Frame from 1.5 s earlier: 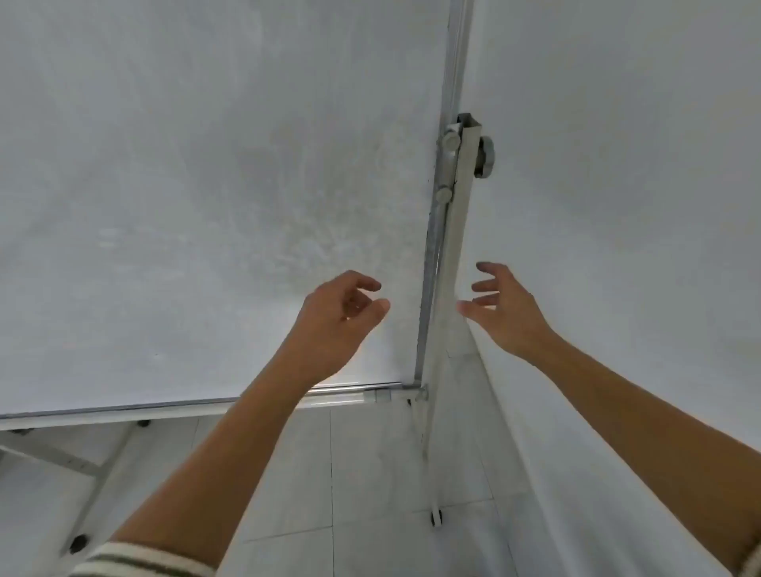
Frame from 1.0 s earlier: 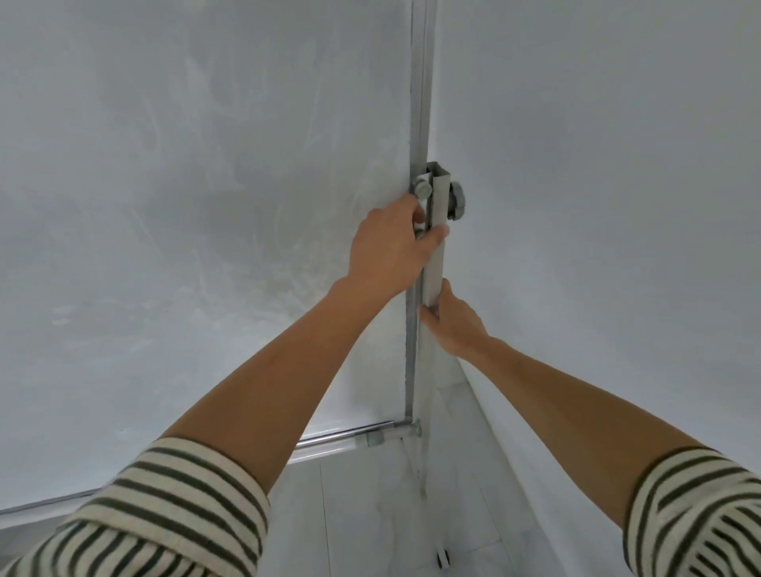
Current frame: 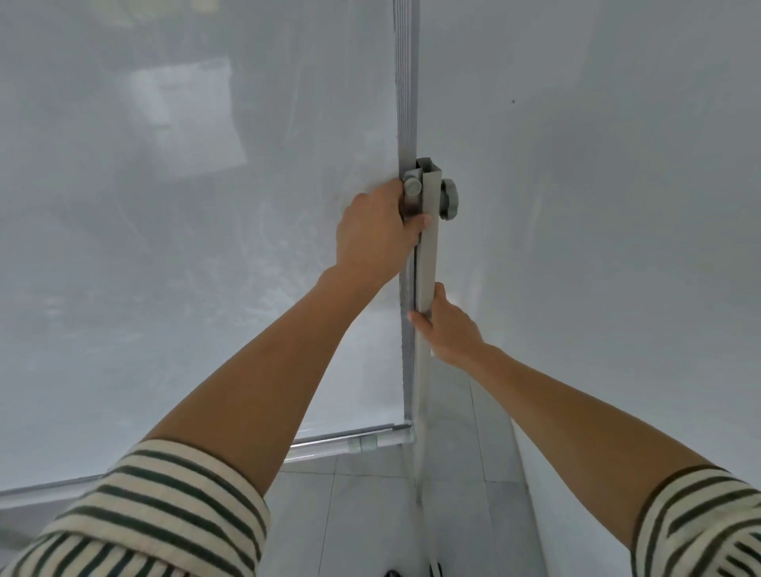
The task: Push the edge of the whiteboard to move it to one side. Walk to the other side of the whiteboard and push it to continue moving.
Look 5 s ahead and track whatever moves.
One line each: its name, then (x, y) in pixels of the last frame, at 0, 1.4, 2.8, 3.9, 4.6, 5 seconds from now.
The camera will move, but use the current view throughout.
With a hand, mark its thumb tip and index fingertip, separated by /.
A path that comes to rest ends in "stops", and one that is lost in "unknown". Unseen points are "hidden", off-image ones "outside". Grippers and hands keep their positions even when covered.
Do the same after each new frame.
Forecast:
rolling whiteboard with metal stand: (208, 226) (8, 353) (8, 353) (8, 353) (8, 353) (61, 292)
left hand: (428, 213)/(412, 205) (338, 175)/(325, 178) outside outside outside outside
right hand: (411, 310)/(422, 295) (376, 256)/(385, 256) outside outside outside outside

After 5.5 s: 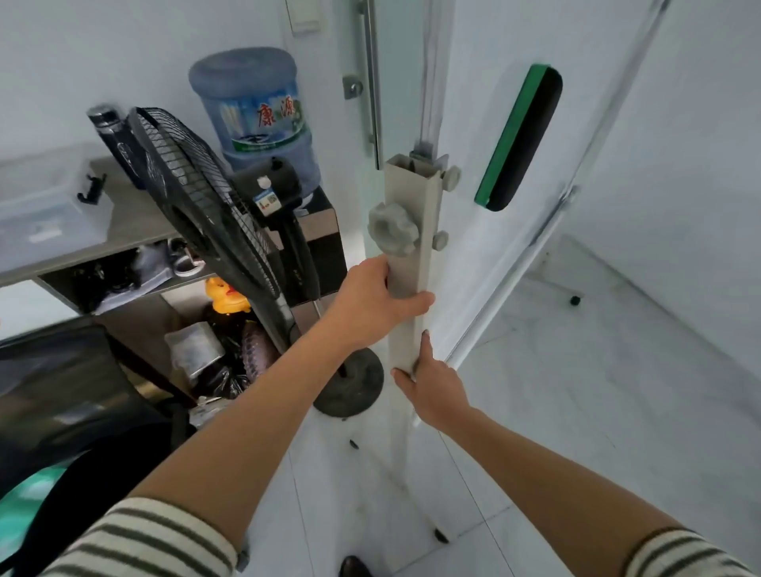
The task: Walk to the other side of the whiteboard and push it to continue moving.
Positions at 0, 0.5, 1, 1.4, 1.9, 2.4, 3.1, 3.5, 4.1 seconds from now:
rolling whiteboard with metal stand: (499, 184) (546, 217) (553, 286) (507, 335) (435, 432) (302, 566) outside outside hidden
left hand: (434, 293)/(415, 279) (551, 389)/(520, 361) outside outside unknown
right hand: (392, 366)/(425, 327) (464, 438)/(480, 439) outside outside outside unknown

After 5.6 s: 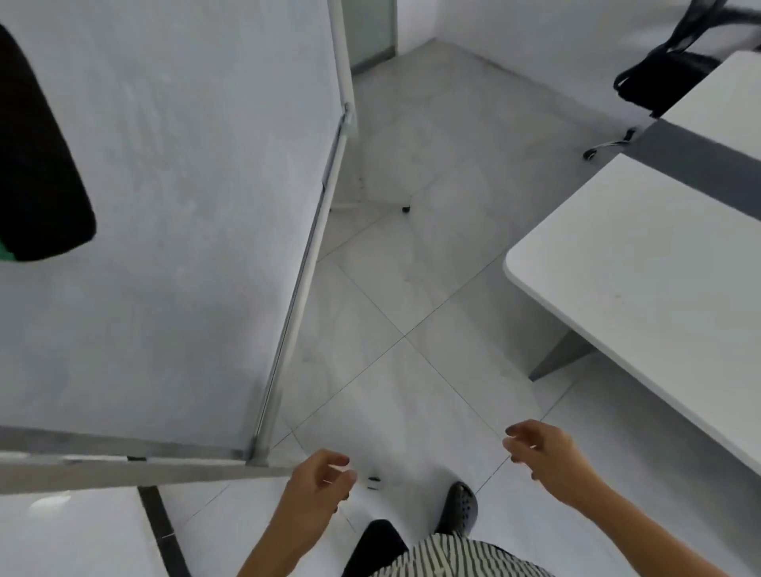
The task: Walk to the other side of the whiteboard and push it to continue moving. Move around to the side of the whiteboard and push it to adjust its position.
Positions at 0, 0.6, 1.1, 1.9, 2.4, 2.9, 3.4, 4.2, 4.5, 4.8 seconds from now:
rolling whiteboard with metal stand: (184, 226) (184, 226) (184, 226) (184, 226) (184, 226) (184, 226) (184, 226) (184, 226) outside outside
left hand: (352, 477)/(351, 471) (354, 239)/(354, 236) (387, 84)/(383, 90) outside outside outside outside outside outside outside
right hand: (506, 442)/(505, 439) (495, 205)/(493, 202) (506, 111)/(505, 106) outside outside outside outside outside outside outside

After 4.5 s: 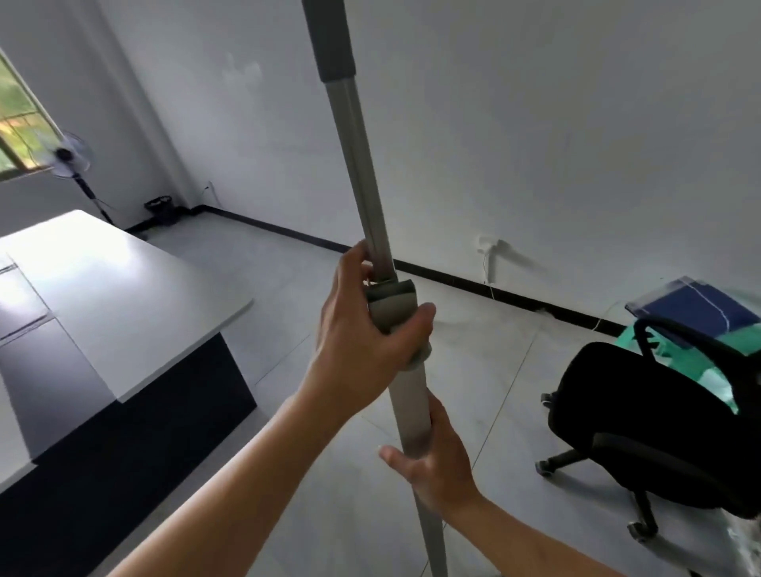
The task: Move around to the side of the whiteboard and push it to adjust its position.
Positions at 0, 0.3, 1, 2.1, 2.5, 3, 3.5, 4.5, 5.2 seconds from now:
rolling whiteboard with metal stand: (383, 262) (382, 238) (366, 171) (319, 120) (301, 113) (279, 104) (257, 103) (215, 104) (184, 107)
left hand: (437, 308)/(390, 253) (426, 266)/(382, 238) (398, 179)/(375, 163) (344, 126)/(331, 118) (325, 117)/(314, 115) (301, 108)/(292, 109) (278, 105)/(270, 106) (235, 105)/(227, 106) (203, 108)/(196, 110)
right hand: (371, 446)/(412, 382) (387, 421)/(402, 368) (380, 291)/(386, 265) (343, 204)/(344, 193) (327, 184)/(326, 174) (306, 166)/(306, 163) (286, 160)/(284, 154) (244, 150)/(241, 146) (212, 145)/(209, 144)

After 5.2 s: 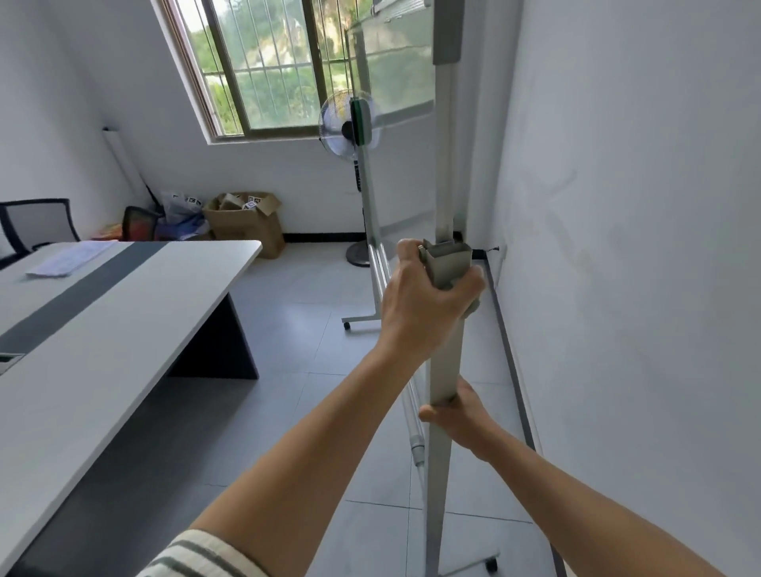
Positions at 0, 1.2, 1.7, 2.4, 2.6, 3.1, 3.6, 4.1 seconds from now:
rolling whiteboard with metal stand: (410, 208) (399, 109) (390, 96) (382, 86) (378, 85) (374, 87) (382, 86) (304, 166)
left hand: (478, 272)/(441, 260) (443, 121)/(424, 126) (433, 107)/(417, 111) (425, 100)/(412, 98) (421, 97)/(408, 95) (422, 96)/(410, 91) (431, 91)/(418, 90) (421, 100)/(413, 97)
right hand: (418, 412)/(425, 376) (422, 211)/(427, 197) (417, 184)/(417, 173) (414, 160)/(412, 152) (410, 154)/(408, 148) (412, 143)/(410, 144) (421, 138)/(419, 133) (426, 150)/(429, 155)

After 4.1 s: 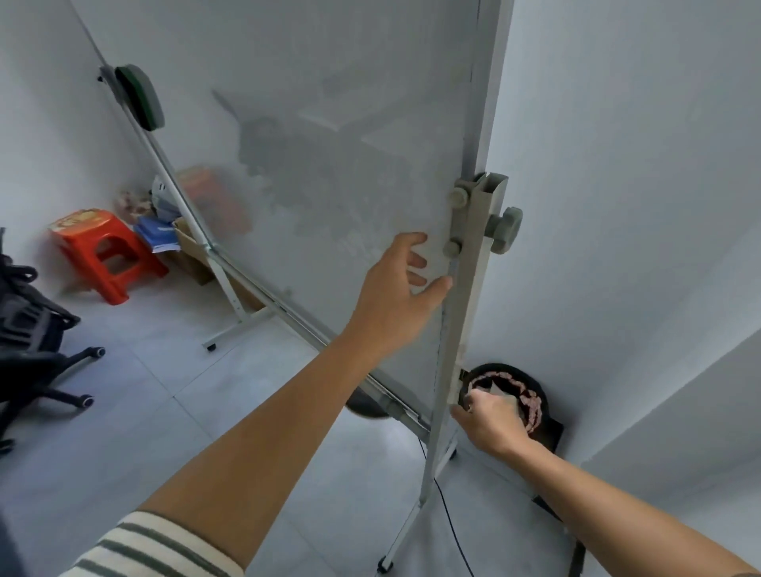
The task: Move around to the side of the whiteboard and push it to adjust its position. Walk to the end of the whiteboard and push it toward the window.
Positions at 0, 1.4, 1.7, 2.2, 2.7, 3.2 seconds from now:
rolling whiteboard with metal stand: (321, 178) (321, 178) (321, 178) (321, 178) (321, 178) (339, 209)
left hand: (451, 277)/(431, 238) (15, 396)/(17, 396) (23, 325)/(24, 325) (35, 245)/(37, 246) (114, 131)/(123, 127) (127, 116)/(145, 116)
right hand: (450, 402)/(460, 415) (192, 339)/(194, 340) (167, 282)/(167, 283) (149, 234)/(149, 234) (152, 180)/(155, 172) (146, 167)/(155, 166)

